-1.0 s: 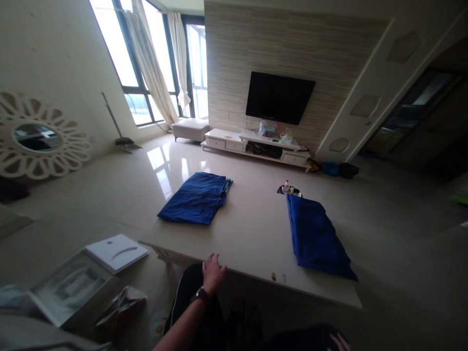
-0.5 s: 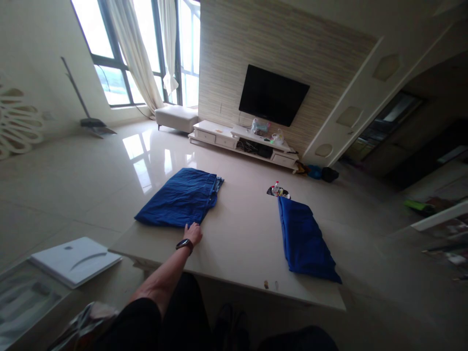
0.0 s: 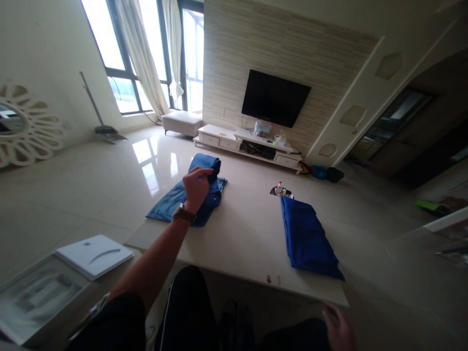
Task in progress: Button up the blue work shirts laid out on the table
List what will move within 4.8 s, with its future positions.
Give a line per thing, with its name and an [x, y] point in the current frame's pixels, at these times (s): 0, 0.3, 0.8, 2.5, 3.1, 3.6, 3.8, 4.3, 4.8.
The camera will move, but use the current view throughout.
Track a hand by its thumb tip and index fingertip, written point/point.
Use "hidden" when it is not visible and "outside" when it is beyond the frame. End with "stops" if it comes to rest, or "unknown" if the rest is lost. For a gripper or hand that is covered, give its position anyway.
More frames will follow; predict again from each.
blue work shirt with yellow reflective stripes: [205, 185] [240, 228] [279, 279] [282, 299] [297, 151] [259, 249] [254, 256] [255, 253] [256, 251]
left hand: [204, 173]/[211, 172] [268, 289]/[279, 295] [260, 254]/[271, 251] unknown
right hand: [318, 312]/[319, 311] [277, 245]/[259, 253] [294, 275]/[288, 270] [389, 291]/[382, 296] [399, 194]/[386, 186] [317, 315]/[303, 293] [305, 325]/[294, 309] [304, 323]/[297, 315] [310, 311]/[301, 303]

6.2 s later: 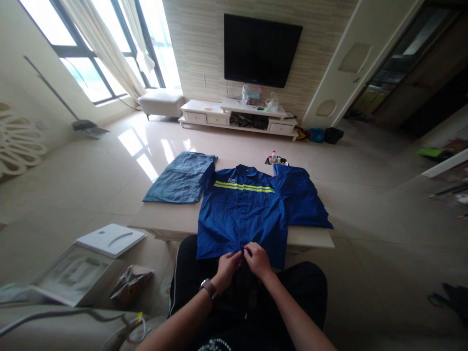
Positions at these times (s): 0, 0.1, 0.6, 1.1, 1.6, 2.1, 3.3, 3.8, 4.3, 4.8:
left hand: [244, 252]/[239, 257] [245, 251]/[239, 257] [243, 253]/[239, 259] [234, 258]/[231, 262] [226, 261]/[223, 267] [221, 262]/[219, 269] [250, 247]/[252, 249] [246, 249]/[253, 246] [241, 248]/[248, 244] [240, 254]/[247, 250]
right hand: [247, 249]/[244, 253] [249, 247]/[246, 251] [246, 246]/[244, 250] [261, 243]/[260, 248] [284, 234]/[282, 236] [282, 232]/[281, 235] [272, 240]/[276, 236] [258, 243]/[255, 241] [252, 244]/[249, 244] [261, 236]/[260, 237]

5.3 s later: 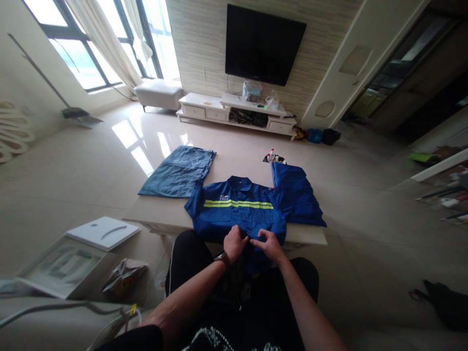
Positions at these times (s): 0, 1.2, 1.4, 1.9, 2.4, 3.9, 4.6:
blue work shirt with yellow reflective stripes: [238, 215] [237, 223] [236, 222] [237, 224] [238, 225] [241, 231] [239, 238]
left hand: [245, 236]/[241, 235] [243, 239]/[247, 241] [243, 238]/[248, 240] [234, 249]/[240, 250] [242, 233]/[238, 229] [239, 235]/[241, 236] [244, 223]/[247, 221]
right hand: [251, 240]/[260, 241] [251, 241]/[252, 240] [253, 238]/[252, 238] [263, 229]/[264, 232] [266, 232]/[270, 237] [258, 223]/[258, 226] [265, 224]/[274, 229]

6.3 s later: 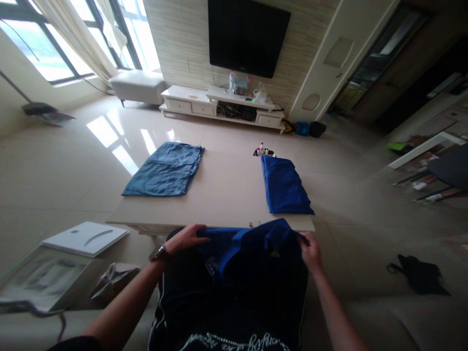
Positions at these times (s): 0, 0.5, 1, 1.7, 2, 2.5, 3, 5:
blue work shirt with yellow reflective stripes: [250, 253] [261, 223] [244, 208] [231, 181] [232, 183] [235, 170] [232, 202] [233, 200]
left hand: [210, 238]/[208, 236] [181, 198]/[186, 198] [171, 164]/[174, 165] [210, 207]/[211, 199] [214, 215]/[215, 205] [190, 183]/[194, 181] [183, 239]/[187, 234] unknown
right hand: [295, 237]/[294, 237] [346, 220]/[346, 220] [300, 180]/[307, 183] [258, 206]/[255, 199] [262, 205]/[257, 200] [278, 177]/[276, 179] [273, 239]/[274, 247] [289, 232]/[290, 232]

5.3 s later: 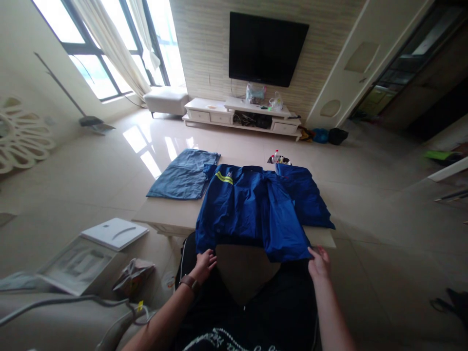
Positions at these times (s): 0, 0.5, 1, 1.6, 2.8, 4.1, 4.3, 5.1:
left hand: [211, 250]/[209, 252] [226, 240]/[222, 243] [218, 236]/[217, 235] [236, 248]/[235, 249] unknown
right hand: [308, 247]/[317, 247] [283, 244]/[286, 230] [296, 236]/[297, 240] [255, 245]/[254, 245] [245, 253]/[241, 255] [244, 252]/[244, 255] [243, 256]/[245, 261] [246, 252]/[250, 248]

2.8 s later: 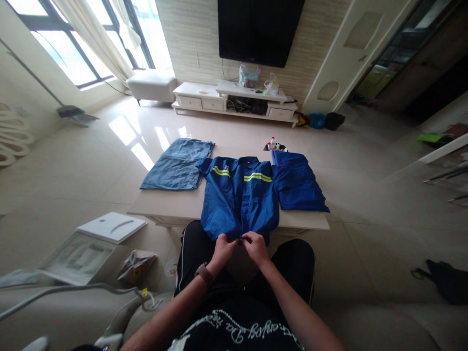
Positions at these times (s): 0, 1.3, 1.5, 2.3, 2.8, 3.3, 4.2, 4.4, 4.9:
right hand: [243, 238]/[239, 240] [242, 237]/[242, 240] [241, 241]/[243, 246] [244, 237]/[248, 234] [251, 238]/[251, 233] [249, 239]/[248, 239] [252, 243]/[250, 240] [253, 240]/[251, 236] [249, 237]/[247, 233]

